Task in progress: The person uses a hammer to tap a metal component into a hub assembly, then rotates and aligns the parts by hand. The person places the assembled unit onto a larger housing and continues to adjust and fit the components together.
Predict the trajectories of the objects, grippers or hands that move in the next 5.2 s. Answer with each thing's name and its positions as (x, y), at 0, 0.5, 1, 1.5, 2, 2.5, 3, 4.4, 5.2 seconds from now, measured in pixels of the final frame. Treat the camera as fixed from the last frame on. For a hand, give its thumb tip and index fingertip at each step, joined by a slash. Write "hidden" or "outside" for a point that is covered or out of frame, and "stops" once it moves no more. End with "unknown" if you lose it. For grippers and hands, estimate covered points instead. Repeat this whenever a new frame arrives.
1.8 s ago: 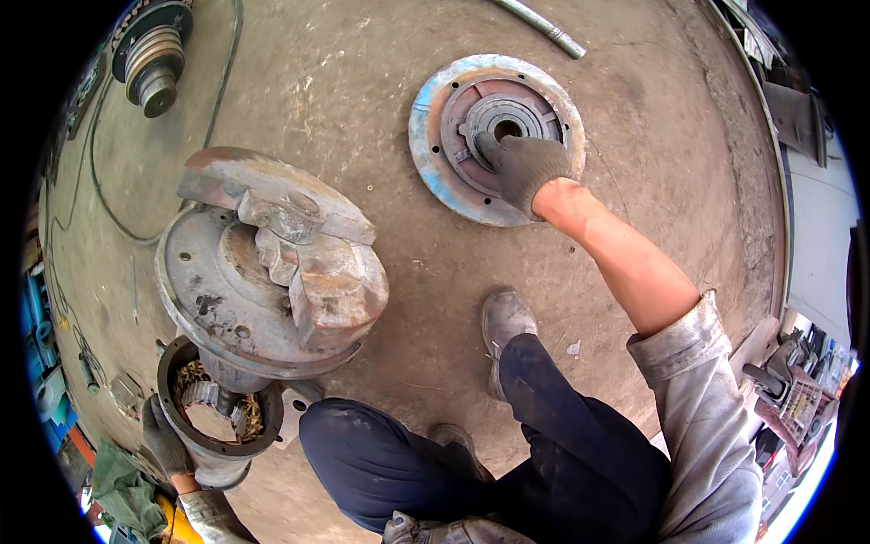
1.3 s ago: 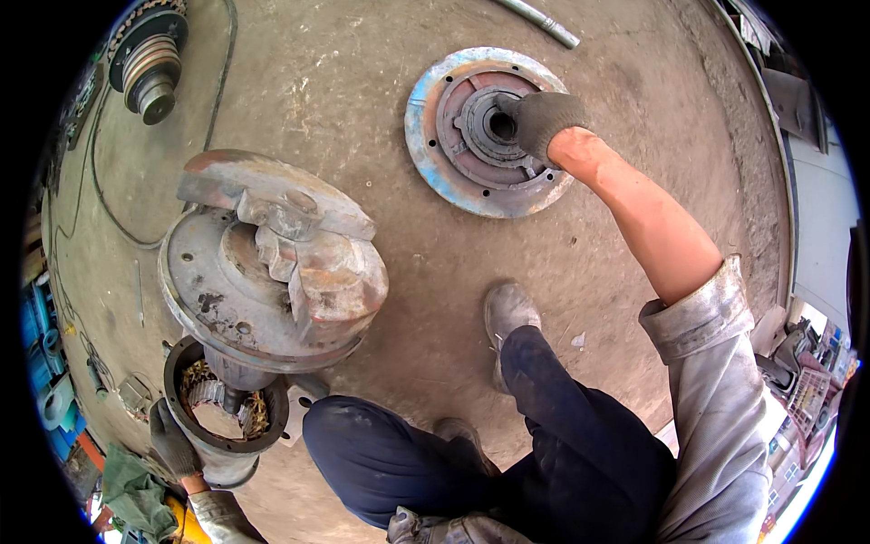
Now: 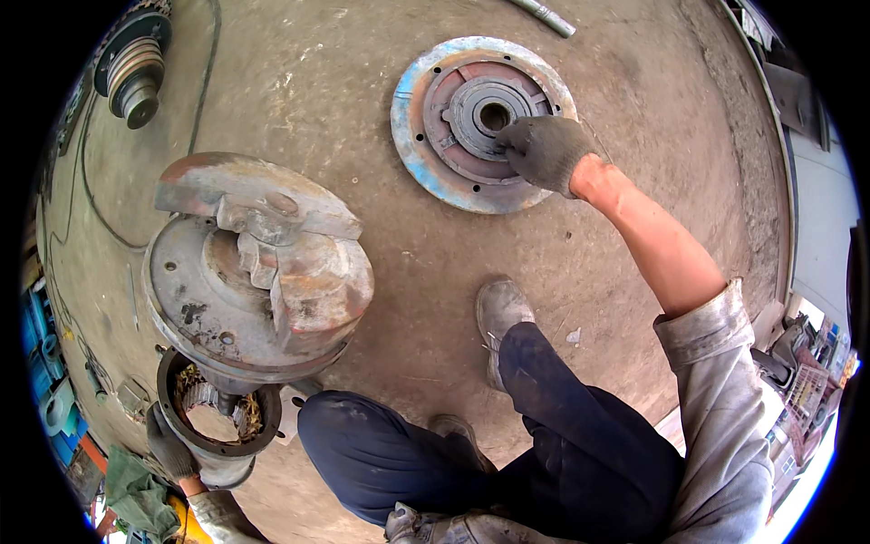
right hand: (516, 147)/(505, 146) (512, 143)/(505, 135) (504, 139)/(501, 124) (490, 157)/(486, 147) (465, 209)/(466, 199) (457, 235)/(457, 224) (455, 240)/(454, 229) (494, 71)/(497, 59) (470, 52)/(472, 30)

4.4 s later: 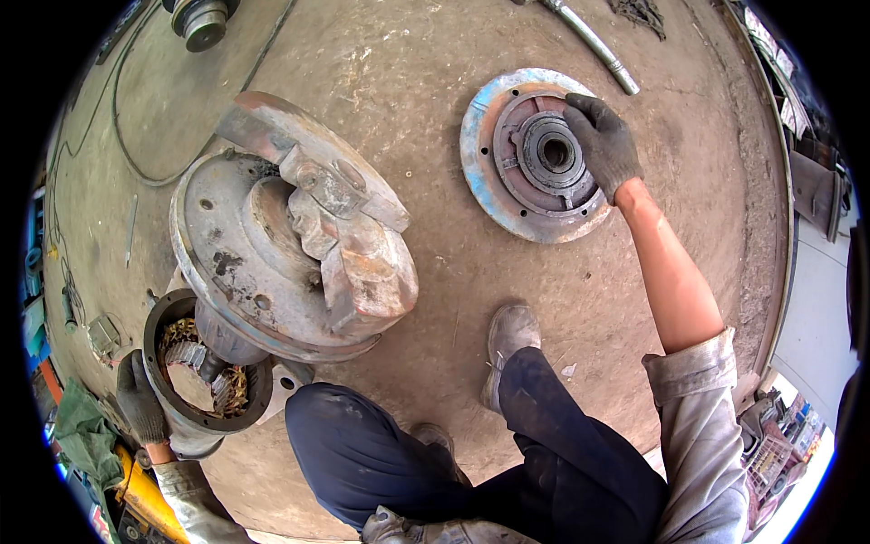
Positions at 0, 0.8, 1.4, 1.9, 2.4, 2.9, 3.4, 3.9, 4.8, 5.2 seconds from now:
round metal motor end cover with blue-marked rim: (541, 155) (543, 157) (541, 155) (541, 155) (541, 155) (541, 155) (541, 155) (544, 154) (567, 181) (578, 243)
right hand: (567, 110)/(568, 100) (545, 85)/(550, 64) (550, 164)/(538, 149) (564, 159)/(550, 149) (556, 156)/(550, 151) (565, 188)/(569, 181) (540, 167)/(549, 165) (569, 91)/(573, 69) (608, 116)/(614, 118) (629, 240)/(652, 235)

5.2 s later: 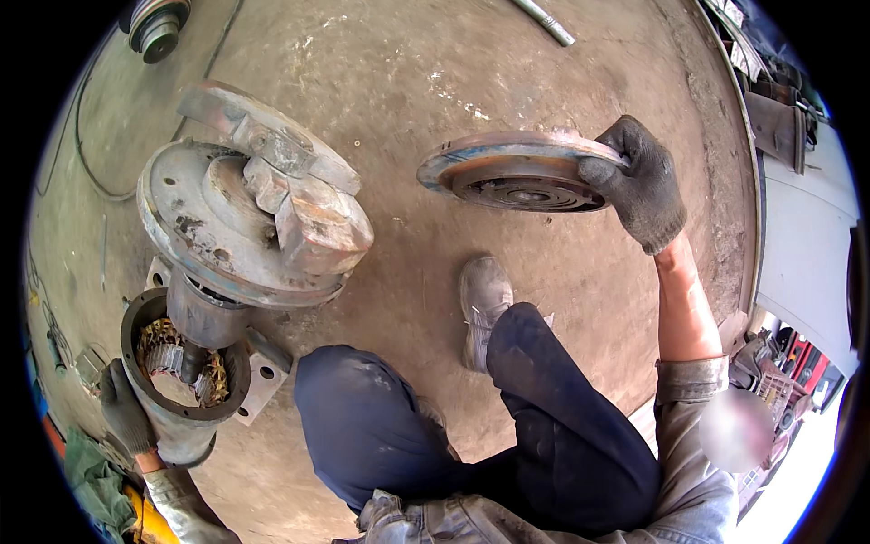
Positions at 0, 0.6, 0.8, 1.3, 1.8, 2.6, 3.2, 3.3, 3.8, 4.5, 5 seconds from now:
round metal motor end cover with blue-marked rim: (523, 171) (516, 273) (514, 280) (509, 290) (539, 245) (525, 199) (507, 192) (505, 190) (515, 187) (529, 256) (578, 414)
left hand: (113, 366)/(115, 361) (112, 363)/(115, 356) (107, 362)/(110, 356) (95, 376)/(94, 365) (244, 422)/(236, 409) (376, 436)/(365, 422) (523, 404)/(515, 395) (533, 406)/(524, 398) (560, 466)/(552, 458) (463, 535)/(471, 515) outside
right hand: (576, 164)/(599, 158) (554, 326)/(563, 318) (548, 336)/(546, 327) (545, 359)/(538, 345) (571, 268)/(597, 260) (567, 181)/(580, 170) (555, 184)/(571, 177) (548, 181)/(564, 170) (553, 200)/(556, 167) (587, 247)/(578, 239) (609, 415)/(626, 383)

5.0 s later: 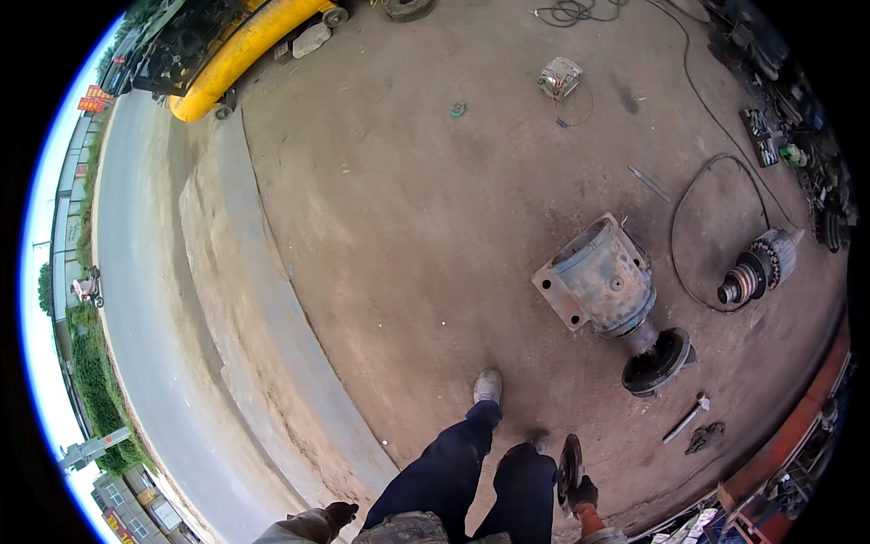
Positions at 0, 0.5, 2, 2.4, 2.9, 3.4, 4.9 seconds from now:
round metal motor end cover with blue-marked rim: (570, 472) (534, 363) (444, 68) (387, 52) (394, 85) (333, 226) (524, 416)
dusty brown thick ring: (408, 7) (408, 7) (408, 7) (399, 9) outside (353, 30) (524, 326)
left hand: (357, 504)/(357, 515) (347, 444)/(349, 450) (400, 27)/(399, 15) (392, 20)/(401, 6) (373, 4)/(386, 5) (369, 64)/(388, 64) (516, 328)/(539, 311)
right hand: (567, 484)/(575, 485) (531, 368)/(544, 369) (416, 46)/(434, 55) (372, 38)/(381, 50) (371, 62)/(378, 85) (307, 202)/(307, 225) (505, 431)/(513, 431)

